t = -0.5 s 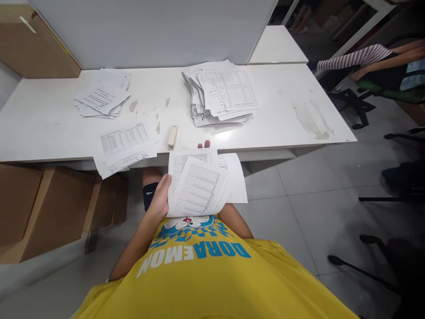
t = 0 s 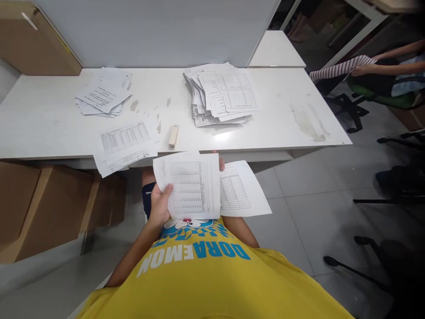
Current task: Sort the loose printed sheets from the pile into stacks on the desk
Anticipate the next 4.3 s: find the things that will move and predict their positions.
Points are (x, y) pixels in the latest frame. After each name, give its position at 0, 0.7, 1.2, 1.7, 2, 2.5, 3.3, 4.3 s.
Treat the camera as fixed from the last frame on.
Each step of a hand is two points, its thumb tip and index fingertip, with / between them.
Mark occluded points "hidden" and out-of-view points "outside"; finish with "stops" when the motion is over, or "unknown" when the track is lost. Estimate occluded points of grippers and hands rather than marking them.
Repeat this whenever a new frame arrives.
bunch of sheets printed with tables: (189, 186) (115, 213) (125, 197) (166, 175) (170, 171) (184, 168) (196, 161) (204, 158)
sheet printed with a table: (242, 190) (142, 125) (121, 138) (102, 150) stops
left hand: (172, 184)/(169, 176) (93, 216)/(106, 209) (98, 201)/(106, 194) (145, 166)/(153, 172) (149, 161)/(155, 171) (169, 157)/(166, 165) (162, 150)/(166, 139) (168, 153)/(175, 141)
right hand: (223, 163)/(213, 162) (154, 111)/(150, 106) (132, 159)/(125, 158) (186, 164)/(171, 168) (188, 168)/(184, 160) (196, 175)/(195, 166) (196, 172)/(195, 169) (203, 170)/(201, 169)

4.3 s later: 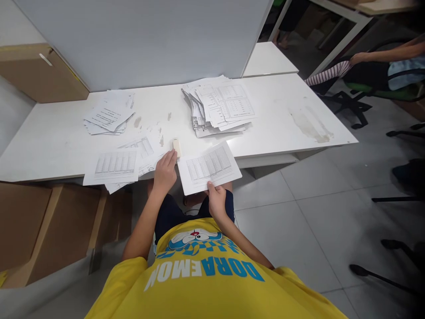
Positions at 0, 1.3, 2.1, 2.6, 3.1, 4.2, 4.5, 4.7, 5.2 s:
bunch of sheets printed with tables: (209, 167) (222, 106) (213, 107) (215, 104) (216, 108) stops
sheet printed with a table: (113, 166) (113, 166) (113, 166) (113, 166) (113, 166) (122, 180) (149, 190) (166, 186) (205, 176)
sheet printed with a table: (137, 149) (137, 149) (137, 149) (137, 149) (137, 149) (137, 149) (137, 149) (137, 149) (133, 158)
thick stack of stapled papers: (218, 106) (218, 106) (218, 106) (214, 106) (216, 107) (210, 113) stops
left hand: (172, 165)/(179, 153) (168, 189)/(176, 175) (188, 114)/(184, 107) (197, 102)/(193, 99) (192, 98)/(184, 90) (129, 197)/(135, 191) (156, 208)/(161, 203) (166, 214)/(170, 208) (131, 178)/(133, 168)
right hand: (208, 180)/(206, 178) (237, 102)/(235, 102) (231, 105)/(237, 101) (234, 102)/(235, 107) (243, 98)/(240, 103) (153, 195)/(148, 192) (164, 186)/(160, 186) (177, 187)/(179, 180) (215, 180)/(216, 175)

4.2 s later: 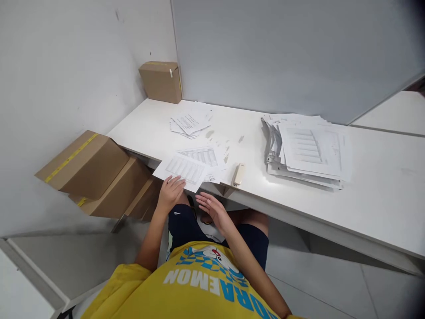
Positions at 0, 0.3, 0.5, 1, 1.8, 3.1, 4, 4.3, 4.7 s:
sheet printed with a table: (182, 171) (202, 192) (218, 197) (262, 210) (259, 208) (259, 216) (260, 203) (257, 202) (255, 210)
sheet printed with a table: (200, 157) (200, 157) (200, 157) (199, 157) (197, 153) (224, 184) (227, 172) stops
left hand: (182, 188)/(188, 186) (204, 213)/(210, 211) (210, 224)/(218, 221) (189, 173)/(193, 165) (187, 161)/(189, 161) (221, 209)/(233, 209) (230, 208)/(241, 199) (224, 200)/(234, 203) (221, 178)/(220, 168)
right hand: (207, 199)/(200, 194) (221, 197)/(214, 194) (233, 205)/(234, 199) (278, 222)/(279, 217) (278, 220)/(277, 214) unknown

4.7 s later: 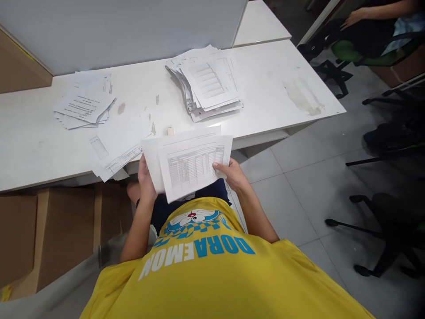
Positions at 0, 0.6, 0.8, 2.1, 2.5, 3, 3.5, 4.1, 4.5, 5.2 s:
sheet printed with a table: (197, 167) (195, 164) (194, 165) (198, 165) (199, 160) (202, 157) (203, 154) (202, 153) (231, 125) (210, 85)
left hand: (153, 162)/(149, 151) (171, 165)/(166, 154) (171, 164)/(163, 154) (170, 159)/(155, 144) (173, 155)/(163, 139) (177, 156)/(176, 141) (176, 156)/(177, 142) (177, 156)/(177, 141) (161, 158)/(149, 141) (130, 168)/(113, 155)
right hand: (213, 163)/(212, 158) (216, 165)/(215, 159) (213, 166)/(213, 159) (218, 163)/(217, 155) (219, 159)/(219, 152) (220, 157)/(219, 150) (221, 153)/(218, 147) (222, 152)/(219, 146) (253, 128)/(251, 119) (238, 94)/(251, 88)

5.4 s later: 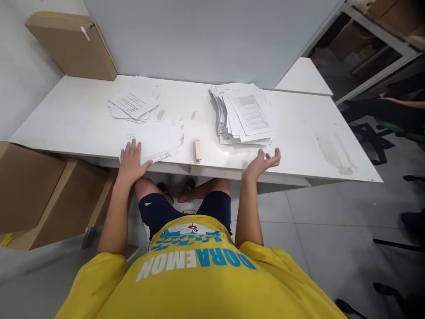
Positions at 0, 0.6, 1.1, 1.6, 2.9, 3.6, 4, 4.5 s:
printed form sheets: (157, 142) (155, 144) (168, 158) (167, 158) (174, 157) (167, 160) (165, 162) (166, 170)
left hand: (151, 159)/(141, 143) (141, 155)/(142, 156) (155, 172)/(156, 174) (111, 163)/(115, 164) (151, 181)/(148, 179) (161, 168)/(155, 161) (158, 169)/(151, 163) (153, 177)/(150, 173)
right hand: (265, 151)/(281, 146) (242, 160)/(241, 154) (177, 170)/(176, 172) (177, 167)/(181, 175) (169, 169)/(166, 157) (172, 175)/(173, 162) (195, 167)/(195, 168) (188, 174)/(189, 173)

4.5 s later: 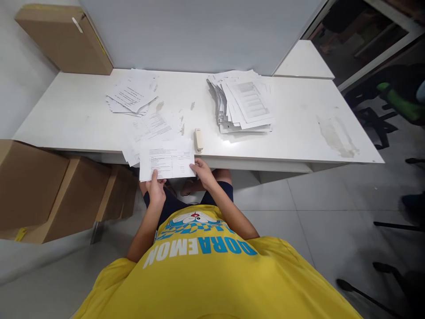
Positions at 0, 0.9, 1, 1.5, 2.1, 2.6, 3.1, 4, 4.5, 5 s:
cream stapler: (198, 140) (198, 140) (198, 140) (198, 140) (202, 136) (200, 131) (197, 127) (200, 135) stops
printed form sheets: (167, 160) (187, 177) (200, 175) (228, 167) (237, 157) (231, 153) (229, 151) (268, 94) (254, 97) (254, 97)
printed form sheets: (143, 136) (143, 136) (143, 136) (143, 136) (143, 136) (143, 136) (143, 136) (143, 136) (143, 136) (159, 140)
left hand: (155, 169)/(152, 165) (168, 185)/(166, 179) (175, 183)/(177, 183) (196, 171)/(197, 173) (202, 143)/(201, 134) (201, 136)/(205, 131) (199, 139)/(205, 133) (195, 138)/(195, 129) (172, 154)/(169, 145) (171, 159)/(168, 152)
right hand: (190, 164)/(191, 163) (209, 182)/(205, 173) (218, 181)/(216, 172) (246, 168)/(242, 160) (252, 156)/(247, 148) (246, 153)/(242, 147) (244, 156)/(240, 149) (262, 117)/(263, 108) (252, 110)/(278, 104) (180, 142)/(180, 135)

